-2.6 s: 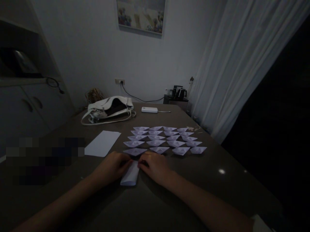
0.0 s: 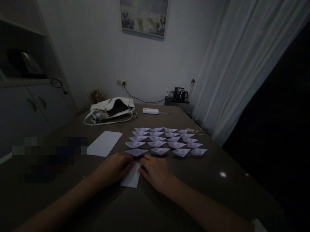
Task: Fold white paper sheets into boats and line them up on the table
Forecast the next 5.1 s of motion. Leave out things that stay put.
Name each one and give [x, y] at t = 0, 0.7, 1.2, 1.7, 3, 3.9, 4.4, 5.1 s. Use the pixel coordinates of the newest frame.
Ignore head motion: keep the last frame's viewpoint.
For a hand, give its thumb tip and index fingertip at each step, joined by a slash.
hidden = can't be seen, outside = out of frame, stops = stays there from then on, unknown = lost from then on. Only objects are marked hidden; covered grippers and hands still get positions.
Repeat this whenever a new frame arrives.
left hand: [133, 163]/[132, 168] [131, 178]/[136, 171] stops
right hand: [140, 170]/[142, 167] [136, 185]/[139, 182] [139, 178]/[140, 178] [144, 163]/[144, 164] [136, 191]/[138, 191] [144, 162]/[143, 163] [136, 183]/[137, 182] [142, 169]/[142, 170]

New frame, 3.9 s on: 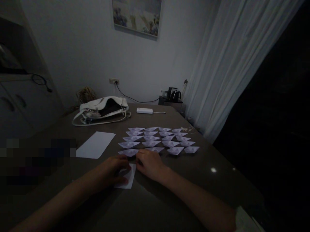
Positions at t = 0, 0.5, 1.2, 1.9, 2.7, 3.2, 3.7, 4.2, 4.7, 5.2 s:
folded white paper sheet: [127, 176] [126, 177] [127, 176] [126, 177] [126, 176] [127, 177] [125, 177] [126, 179] [124, 181] [124, 182]
right hand: [138, 163]/[138, 163] [131, 184]/[131, 184] [136, 170]/[136, 171] [135, 168]/[135, 170] [136, 173]/[134, 173] [139, 162]/[137, 163] [133, 178]/[133, 179] [142, 163]/[140, 164] [133, 170]/[135, 167] [138, 169]/[138, 168]

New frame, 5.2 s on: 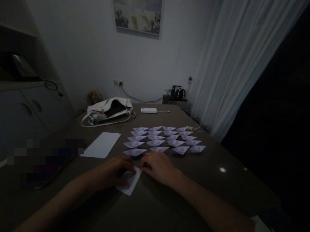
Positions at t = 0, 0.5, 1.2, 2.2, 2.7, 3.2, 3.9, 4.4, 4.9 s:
folded white paper sheet: [130, 180] [129, 180] [129, 180] [125, 186] [126, 186] [126, 185] [130, 161] [130, 165] [135, 169]
left hand: [129, 186]/[135, 177] [129, 185]/[136, 176] [130, 180]/[134, 177] [135, 168]/[133, 167] [131, 181]/[129, 170] [133, 171]/[128, 168] [128, 148]/[130, 149] [132, 160]/[132, 153] [135, 160]/[134, 162]
right hand: [143, 168]/[143, 167] [138, 166]/[140, 166] [140, 161]/[140, 161] [142, 158]/[141, 159] [143, 158]/[142, 160] [141, 161]/[139, 162] [137, 157]/[138, 158] [134, 160]/[135, 162] [140, 156]/[142, 165]

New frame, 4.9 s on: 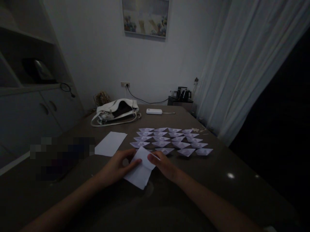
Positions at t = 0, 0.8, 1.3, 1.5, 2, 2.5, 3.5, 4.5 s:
folded white paper sheet: [141, 168] [142, 163] [141, 175] [141, 182] [143, 186] [148, 185] stops
left hand: [141, 160]/[140, 161] [141, 153]/[138, 153] [140, 164]/[139, 162] [138, 172]/[138, 165] [138, 177]/[139, 174] [142, 186]/[151, 177] [141, 187]/[150, 178] [142, 185]/[149, 183]
right hand: [147, 155]/[148, 165] [143, 158]/[145, 155] [145, 164]/[144, 163] [147, 170]/[146, 169] [147, 177]/[147, 175] [149, 180]/[150, 176] [150, 178]/[148, 176] [148, 177]/[148, 177]

